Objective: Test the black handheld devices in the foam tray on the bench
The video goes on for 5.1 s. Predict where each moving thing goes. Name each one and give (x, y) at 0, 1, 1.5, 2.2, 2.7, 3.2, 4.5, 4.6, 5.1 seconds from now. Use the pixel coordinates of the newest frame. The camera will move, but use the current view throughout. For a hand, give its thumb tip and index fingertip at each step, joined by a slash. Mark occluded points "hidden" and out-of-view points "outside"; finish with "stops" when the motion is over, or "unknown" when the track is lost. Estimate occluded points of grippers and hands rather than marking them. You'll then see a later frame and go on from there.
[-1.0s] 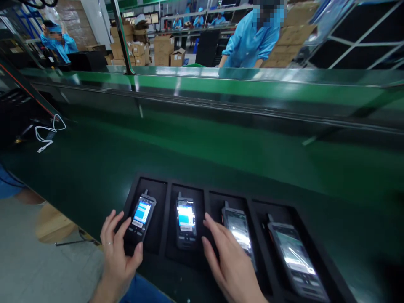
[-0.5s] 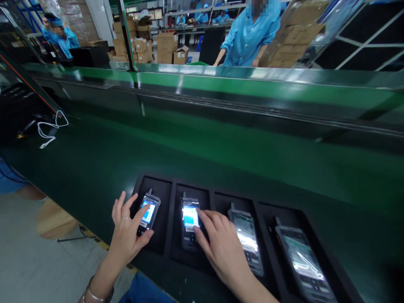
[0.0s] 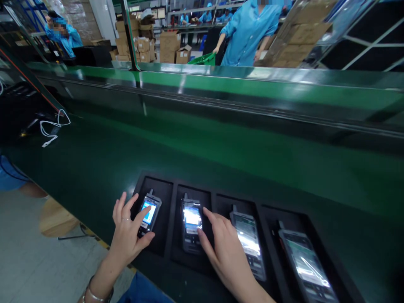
left hand: (151, 227)/(149, 207) (143, 229)/(148, 219) (125, 232)/(116, 211) (251, 288)/(255, 265) (259, 289)/(258, 266) (255, 284)/(256, 262) (244, 275)/(255, 263) (243, 275)/(255, 264) (268, 257)/(265, 228)
right hand: (201, 227)/(202, 209) (206, 231)/(198, 220) unknown

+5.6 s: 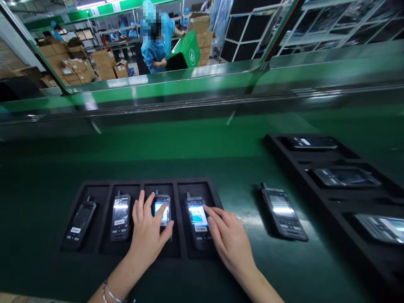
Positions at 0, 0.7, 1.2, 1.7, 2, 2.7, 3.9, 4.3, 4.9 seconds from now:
black handheld radio: (199, 221) (199, 221) (199, 221) (199, 221) (199, 221) (198, 219) outside outside outside
left hand: (166, 218)/(166, 206) (160, 225)/(165, 216) (156, 225)/(162, 216) (156, 225)/(165, 217) (158, 225)/(163, 215) (146, 230)/(152, 220) (123, 277)/(147, 265) (131, 284)/(156, 302) (118, 282)/(138, 255)
right hand: (211, 218)/(204, 206) (211, 221)/(204, 215) (211, 223)/(203, 219) (212, 223)/(204, 220) (213, 223)/(204, 219) (198, 231)/(211, 206) outside outside outside

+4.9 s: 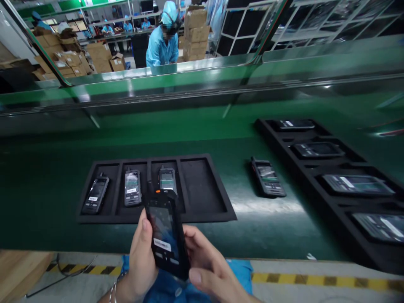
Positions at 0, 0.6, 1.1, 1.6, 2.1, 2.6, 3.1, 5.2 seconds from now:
black handheld radio: (167, 234) (176, 234) (174, 238) (177, 236) (175, 238) (176, 234) (174, 233) (202, 192)
left hand: (145, 214)/(156, 204) (179, 256)/(147, 192) (179, 259)/(159, 198) (180, 257)/(163, 194) (178, 257)/(162, 196) (179, 257)/(164, 196) (176, 258)/(165, 198) unknown
right hand: (191, 279)/(172, 236) (175, 282)/(179, 212) (167, 283)/(183, 211) (169, 276)/(184, 209) (166, 272)/(182, 208) (167, 263)/(183, 205) (170, 268)/(179, 202) (212, 202)/(217, 180)

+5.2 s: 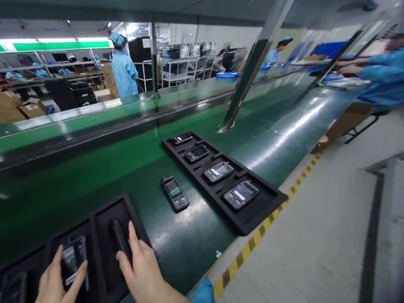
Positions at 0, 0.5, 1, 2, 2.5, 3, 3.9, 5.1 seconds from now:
black handheld radio: hidden (65, 266) outside outside outside outside outside outside
right hand: (121, 254)/(127, 221) (129, 256)/(121, 238) outside outside outside outside outside unknown

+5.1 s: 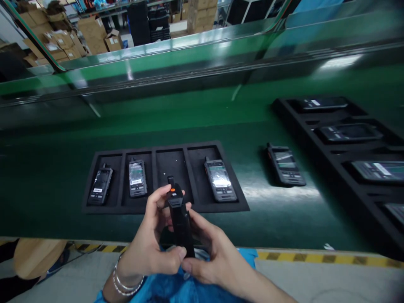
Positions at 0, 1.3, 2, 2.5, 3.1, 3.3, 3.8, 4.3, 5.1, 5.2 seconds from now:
black handheld radio: (137, 178) (137, 178) (137, 178) (137, 178) (137, 178) (138, 176) (167, 205) (174, 230) (171, 223) (172, 223)
black handheld radio: (180, 224) (181, 226) (181, 230) (184, 231) (184, 184) (175, 178) stops
left hand: (185, 251)/(166, 187) (182, 236)/(161, 179) (187, 263)/(165, 186) (178, 255)/(165, 183) (155, 185)/(133, 164) (148, 178)/(131, 163) (163, 195)/(152, 172) (168, 219)/(152, 181) (176, 235)/(143, 187) (176, 240)/(146, 187)

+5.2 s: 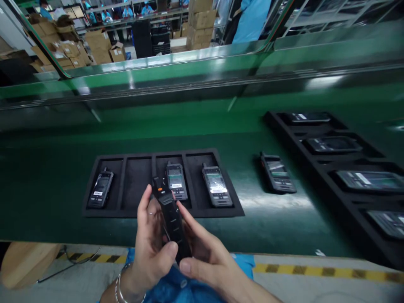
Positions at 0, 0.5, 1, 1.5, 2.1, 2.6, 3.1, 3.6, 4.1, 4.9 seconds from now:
black handheld radio: (101, 189) (101, 189) (101, 189) (101, 189) (101, 189) (101, 189) (101, 189) (107, 184) (110, 198) (158, 222)
black handheld radio: (172, 222) (176, 224) (178, 228) (175, 235) (184, 241) (185, 230) (133, 182) (133, 187) stops
left hand: (176, 238)/(149, 188) (181, 247)/(153, 188) (181, 249)/(158, 190) unknown
right hand: (182, 269)/(178, 203) (175, 270)/(176, 212) (171, 273)/(173, 209) (168, 282)/(167, 211) (173, 294)/(180, 219) outside/(173, 212) (181, 217)/(178, 197) (183, 212)/(174, 210) (177, 229)/(172, 224) (173, 252)/(169, 245)

